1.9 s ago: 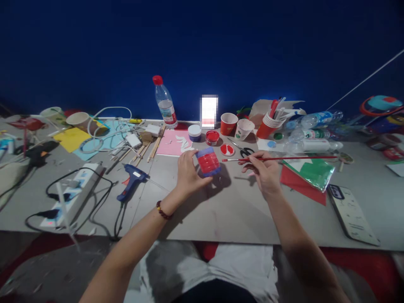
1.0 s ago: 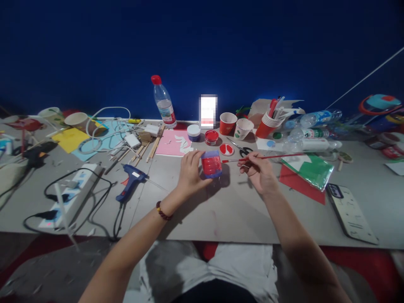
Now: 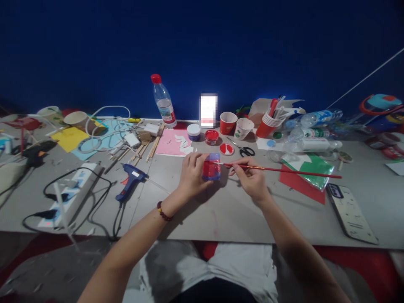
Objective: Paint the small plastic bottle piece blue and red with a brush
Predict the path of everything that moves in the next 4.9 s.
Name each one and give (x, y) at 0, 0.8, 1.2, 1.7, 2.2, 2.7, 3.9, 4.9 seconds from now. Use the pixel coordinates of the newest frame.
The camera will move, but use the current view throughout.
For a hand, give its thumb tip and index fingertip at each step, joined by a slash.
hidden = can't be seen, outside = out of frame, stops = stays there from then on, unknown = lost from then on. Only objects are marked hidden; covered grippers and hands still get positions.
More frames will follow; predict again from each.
long red paintbrush: (280, 171) (294, 170) (278, 124) (238, 106) (227, 110) (234, 107) (246, 104) (273, 162)
left hand: (214, 179)/(210, 155) (209, 174)/(204, 152) (211, 177)/(205, 153) (212, 177)/(205, 154) (211, 178)/(205, 154) (211, 177)/(205, 153) (209, 173)/(201, 149) (210, 173)/(202, 151)
right hand: (233, 164)/(232, 166) (244, 157)/(244, 158) (235, 131)/(235, 132) (219, 118)/(219, 122) (212, 124)/(211, 127) (216, 121)/(215, 124) (222, 116)/(223, 121) (241, 158)/(240, 159)

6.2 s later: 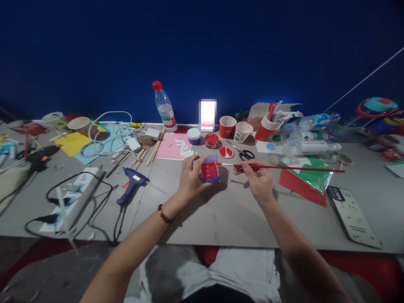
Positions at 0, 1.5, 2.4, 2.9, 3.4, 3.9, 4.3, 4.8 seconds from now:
long red paintbrush: (282, 167) (283, 167) (292, 170) (302, 194) (292, 195) (306, 183) (287, 186) (299, 179)
right hand: (242, 164)/(242, 164) (249, 164)/(247, 164) (249, 164)/(247, 165) (240, 174)/(236, 173) (235, 178)/(231, 177) (250, 166)/(245, 167) (238, 174)/(234, 173) (249, 166)/(247, 166)

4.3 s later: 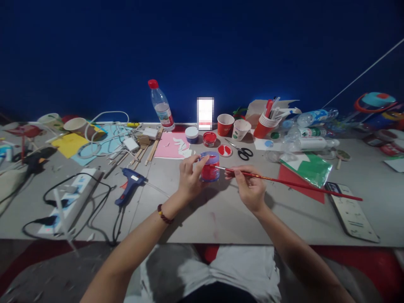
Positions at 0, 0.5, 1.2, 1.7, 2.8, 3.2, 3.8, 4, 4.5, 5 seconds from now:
long red paintbrush: (284, 183) (296, 176) (290, 170) (282, 178) (289, 198) (294, 188) (286, 187) (294, 190) (286, 180) (300, 178)
left hand: (214, 176)/(207, 157) (214, 176)/(202, 154) (215, 179)/(200, 152) (216, 179)/(205, 155) (212, 175)/(206, 156) (214, 176)/(204, 155) (215, 176)/(208, 156) (213, 174)/(207, 157) (214, 177)/(202, 153) (211, 175)/(199, 152)
right hand: (236, 172)/(231, 171) (246, 163)/(244, 164) (244, 163)/(242, 164) (234, 171)/(231, 171) (230, 178)/(224, 179) (235, 171)/(230, 172) (232, 172)/(228, 172) (235, 171)/(231, 171) (234, 171)/(231, 172) (243, 167)/(241, 167)

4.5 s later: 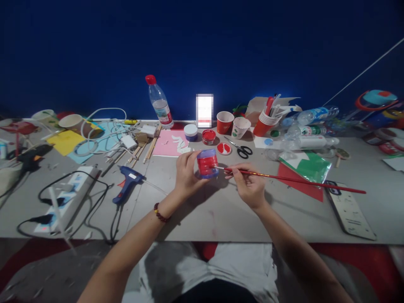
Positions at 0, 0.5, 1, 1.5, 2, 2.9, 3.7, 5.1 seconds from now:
long red paintbrush: (287, 179) (300, 177) (293, 182) (281, 180) (297, 177) (285, 181) (295, 171) (291, 173)
right hand: (234, 170)/(230, 170) (243, 165)/(240, 165) (234, 170)/(230, 171) (229, 172)/(226, 174) (240, 166)/(238, 167) (233, 171)/(230, 172) (243, 163)/(242, 165) (240, 166)/(237, 167)

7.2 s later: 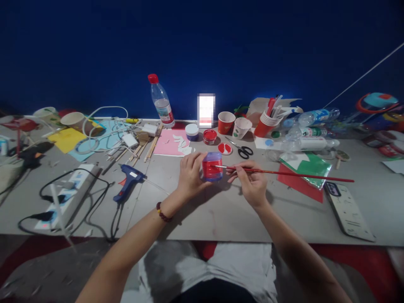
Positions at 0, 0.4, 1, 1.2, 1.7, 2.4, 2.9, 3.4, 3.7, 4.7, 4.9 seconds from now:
blue and red plastic bottle piece: (212, 167) (211, 166) (212, 168) (210, 167) (207, 162) stops
long red paintbrush: (282, 173) (294, 168) (282, 173) (290, 170) (282, 175) (280, 172) (293, 168) (290, 206) (289, 201) (273, 217) (276, 231)
left hand: (216, 178)/(207, 154) (216, 178)/(205, 152) (217, 177)/(211, 155) (215, 176)/(207, 154) (210, 172)/(199, 151) (210, 172)/(199, 150) stops
right hand: (238, 167)/(237, 167) (246, 160)/(246, 162) (234, 166)/(233, 167) (241, 162)/(240, 164) (234, 170)/(232, 171) (235, 169)/(233, 171) (243, 162)/(242, 164) (230, 179)/(224, 178) (227, 179)/(222, 179) (226, 180)/(221, 180) (221, 184)/(215, 184)

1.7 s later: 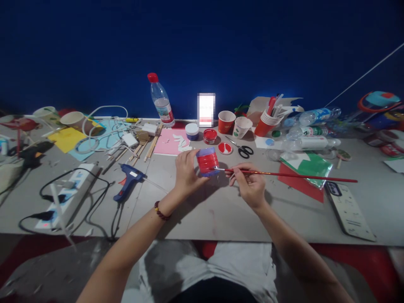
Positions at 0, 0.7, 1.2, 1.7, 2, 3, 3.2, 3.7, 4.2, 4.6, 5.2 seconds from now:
long red paintbrush: (283, 175) (281, 172) (294, 168) (291, 206) (290, 201) (274, 217) (276, 232) (290, 201) (279, 205) (266, 210) (299, 195)
right hand: (234, 169)/(232, 171) (235, 168)/(234, 170) (244, 162)/(243, 163) (230, 178)/(224, 178) (228, 179)/(223, 179) (226, 179)/(221, 180) (222, 184)/(215, 184) (230, 175)/(224, 175) (231, 176)/(226, 175) (220, 184)/(215, 184) (237, 169)/(233, 169)

